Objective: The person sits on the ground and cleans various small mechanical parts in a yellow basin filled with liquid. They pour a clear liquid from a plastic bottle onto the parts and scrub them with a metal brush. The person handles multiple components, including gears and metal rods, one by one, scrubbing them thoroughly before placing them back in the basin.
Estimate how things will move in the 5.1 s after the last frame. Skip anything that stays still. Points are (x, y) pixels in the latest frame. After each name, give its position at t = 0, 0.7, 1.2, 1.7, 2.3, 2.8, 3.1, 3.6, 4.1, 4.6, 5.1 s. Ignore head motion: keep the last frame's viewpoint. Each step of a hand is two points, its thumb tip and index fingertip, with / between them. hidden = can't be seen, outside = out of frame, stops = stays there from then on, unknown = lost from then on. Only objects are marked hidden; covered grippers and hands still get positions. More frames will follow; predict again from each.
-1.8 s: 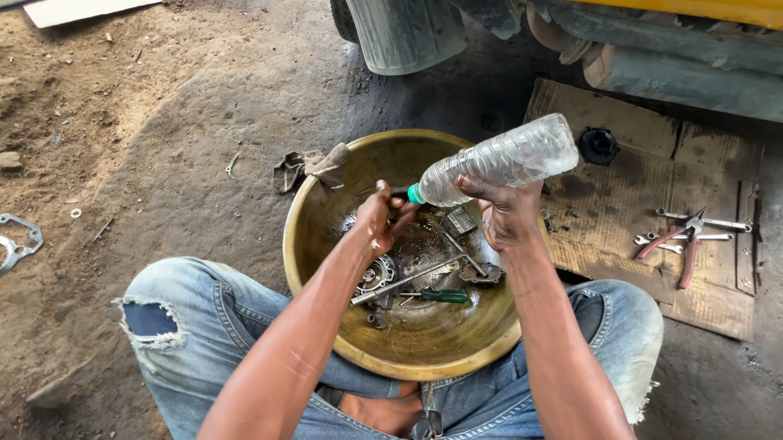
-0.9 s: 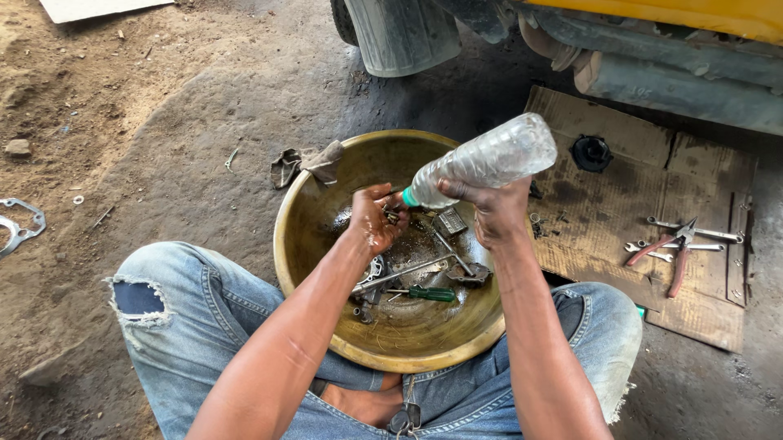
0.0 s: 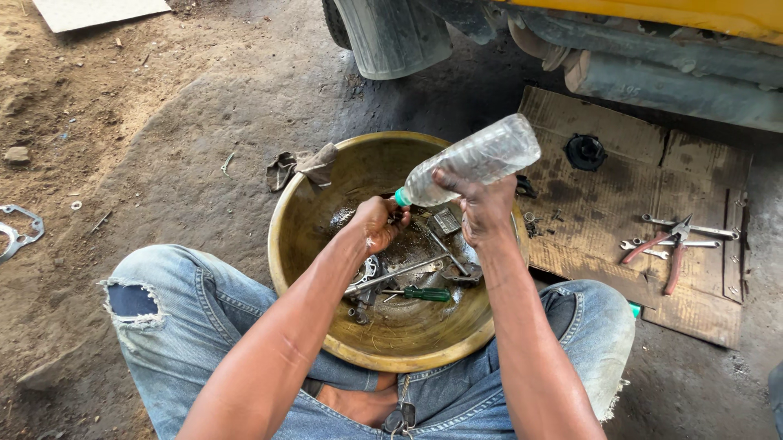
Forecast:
clear plastic bottle with green cap: (471, 163) (490, 163) (486, 164) (491, 167) (585, 157) (659, 195) (650, 197) (638, 194) (609, 174) (508, 118) (471, 114)
handful of small metal parts: (394, 216) hidden hidden hidden hidden hidden hidden (547, 229) (540, 222) stops
left hand: (389, 202)/(399, 203) (374, 200)/(380, 199) (363, 197)/(376, 199) (365, 194)/(376, 183) (414, 168)/(419, 173) (563, 161)/(557, 186) (573, 180)/(548, 200) (572, 180)/(548, 199) (511, 148)/(520, 163) (393, 171)/(396, 177) (358, 192)/(364, 199)
right hand: (440, 173)/(463, 150) (505, 144)/(484, 151) (502, 145)/(481, 153) (508, 147)/(482, 157) (614, 138)/(573, 153) (685, 194)/(644, 187) (675, 198)/(633, 192) (665, 192)/(625, 190) (634, 157)/(594, 166) (535, 93)/(497, 120) (494, 85)/(460, 121)

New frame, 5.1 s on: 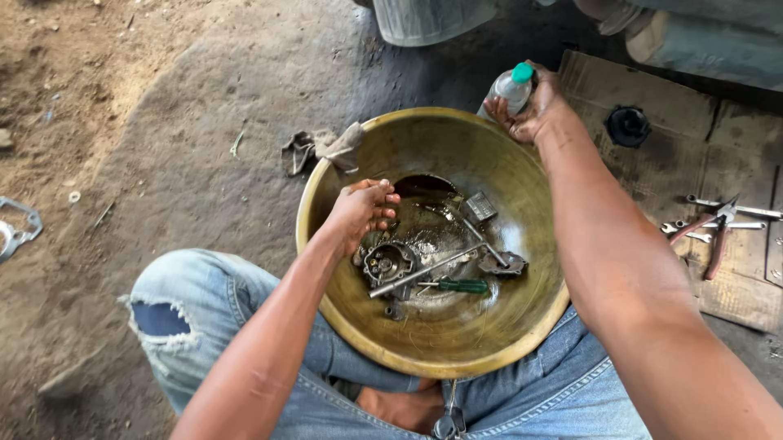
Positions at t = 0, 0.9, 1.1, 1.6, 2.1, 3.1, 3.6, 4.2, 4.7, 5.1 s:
small metal wire brush: (480, 208) (480, 208) (479, 206) (463, 183) (424, 197) (417, 235) (413, 239) (414, 225) (411, 234) (451, 186)
small metal shaft with lever plate: hidden hidden hidden hidden (385, 210) (401, 225) stops
left hand: (386, 187)/(391, 193) (400, 208)/(393, 214) (404, 228)/(391, 229) (386, 230)/(371, 226) (390, 208)/(391, 207) (398, 211)/(415, 210) (399, 211)/(412, 211) (401, 209)/(412, 211) (403, 213)/(412, 213) (408, 219)/(416, 210)
right hand: (531, 59)/(490, 100) (489, 168)/(495, 165) (473, 217)/(488, 189) (463, 195)/(462, 181) (435, 199)/(430, 192) (411, 237)/(409, 226) (433, 238)/(405, 227) (438, 231)/(413, 220) (435, 235)/(411, 225) (459, 192)/(451, 177)

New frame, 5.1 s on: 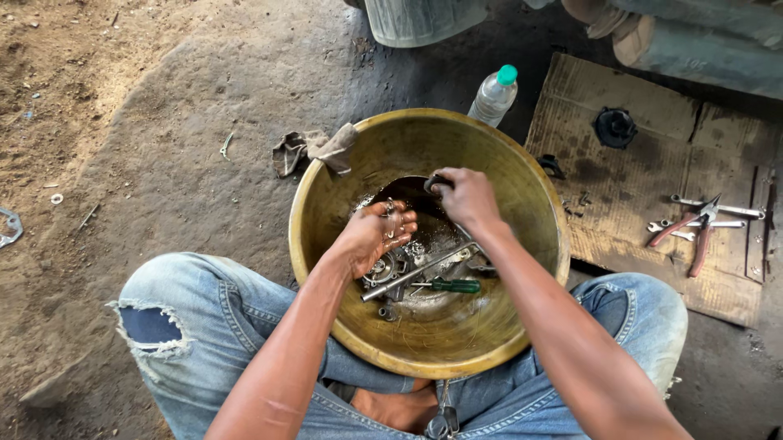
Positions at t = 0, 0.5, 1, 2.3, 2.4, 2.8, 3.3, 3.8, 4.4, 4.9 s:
small metal wire brush: (438, 185) (406, 217) (405, 209) (420, 196) (403, 218) (411, 217) (396, 216) (403, 213) (407, 210) (401, 217)
small metal shaft with lever plate: (390, 220) (399, 234) (399, 228) (394, 224) (394, 232) (395, 228) hidden hidden hidden hidden
left hand: (395, 217)/(403, 209) (398, 231)/(412, 220) (397, 231)/(410, 224) (393, 237)/(401, 213) (391, 235)/(402, 215) (395, 235)/(405, 219) (390, 232)/(400, 207) (393, 233)/(402, 209) (397, 232)/(399, 205) (396, 234)/(404, 212)
right hand: (446, 190)/(438, 176) (422, 218)/(403, 206) (421, 215)/(405, 207) (438, 206)/(416, 196) (424, 213)/(407, 202) (421, 214)/(406, 208) (416, 217)/(402, 202) (424, 218)/(404, 204) (427, 211)/(407, 205) (430, 209)/(412, 208)

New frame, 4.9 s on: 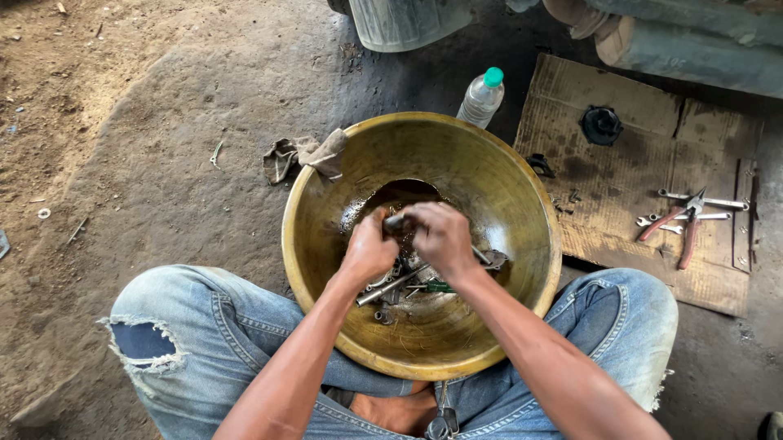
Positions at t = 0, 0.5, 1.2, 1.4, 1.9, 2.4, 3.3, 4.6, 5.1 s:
small metal wire brush: (394, 222) (388, 225) (412, 195) (415, 194) (383, 217) (376, 231) (372, 233) (397, 216) (403, 214)
left hand: (388, 240)/(397, 217) (387, 239)/(395, 211) (356, 195)/(364, 208) (358, 202)/(378, 203) (365, 201)/(388, 194) (368, 201)/(393, 190) (364, 199)/(390, 194) (379, 210)/(379, 206) (386, 216)/(385, 212)
right hand: (422, 214)/(404, 213) (417, 216)/(403, 211) (416, 199)/(420, 194) (406, 203)/(416, 205) (379, 224)/(396, 203) (379, 223)/(396, 210) (375, 226)/(388, 211) (401, 217)/(421, 201) (400, 220)/(414, 214)

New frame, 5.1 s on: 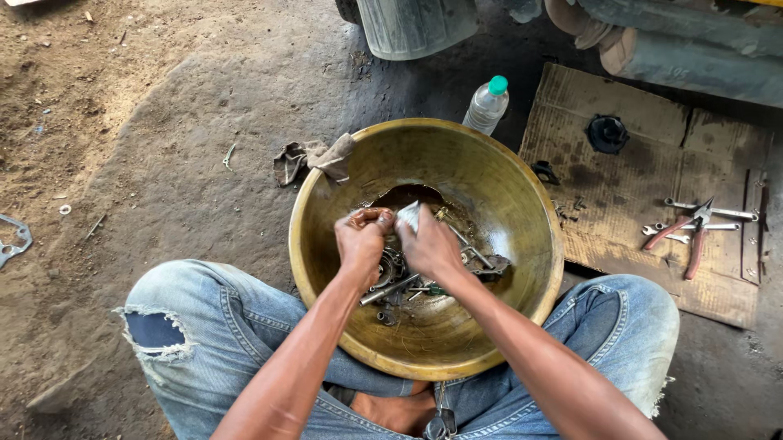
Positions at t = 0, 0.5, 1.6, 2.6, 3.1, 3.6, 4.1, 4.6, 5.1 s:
clear plastic bottle with green cap: (486, 106) (486, 106) (486, 106) (483, 110) (495, 167) (478, 193) (485, 189) (486, 194) (499, 187)
small metal wire brush: (409, 216) (432, 200) (427, 199) (451, 238) stops
small metal shaft with lever plate: (373, 220) (378, 216) (392, 216) (362, 229) (383, 236) (384, 244) (383, 243) (383, 243) (385, 228)
left hand: (391, 219)/(391, 214) (365, 214)/(366, 212) (382, 228)/(368, 208) (357, 200)/(374, 211) (381, 207)/(401, 219) (381, 219)/(402, 218) (378, 215)/(392, 217) stops
right hand: (405, 223)/(420, 217) (425, 203)/(435, 203) (422, 208)/(434, 208) (496, 92)/(468, 117) (467, 194)/(463, 170) (436, 210)/(451, 172) (444, 211)/(459, 166) (447, 214)/(461, 170) (453, 210)/(474, 166)

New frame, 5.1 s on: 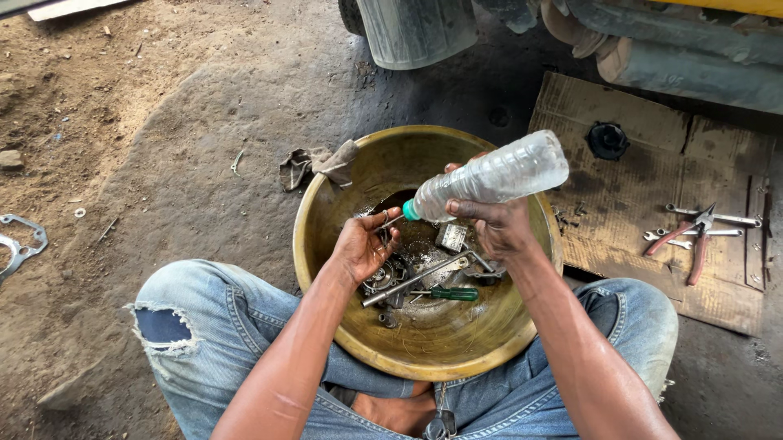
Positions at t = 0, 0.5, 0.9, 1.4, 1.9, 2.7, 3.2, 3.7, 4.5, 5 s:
clear plastic bottle with green cap: (489, 178) (486, 178) (483, 180) (480, 183) (487, 182) (502, 145) (479, 108) (470, 102) stops
small metal shaft with lever plate: (387, 226) (386, 226) (386, 227) (393, 230) (374, 213) (405, 196) (394, 207) (391, 206) (399, 205) (500, 188)
left hand: (380, 218)/(399, 211) (378, 217)/(398, 211) (376, 206)/(399, 211) (383, 209)/(403, 212) (393, 212)/(400, 217) (409, 212)/(406, 213) (381, 215)/(385, 217) (381, 214)/(379, 222) (385, 214)/(391, 218) (488, 192)/(483, 199)
right hand: (451, 207)/(472, 164) (449, 209)/(473, 162) (444, 210)/(466, 166) (442, 208)/(464, 167) (449, 205)/(469, 163) (521, 116)/(490, 138) (496, 73)/(471, 97) (491, 72)/(478, 90) (568, 156)/(570, 158) (632, 155)/(632, 161)

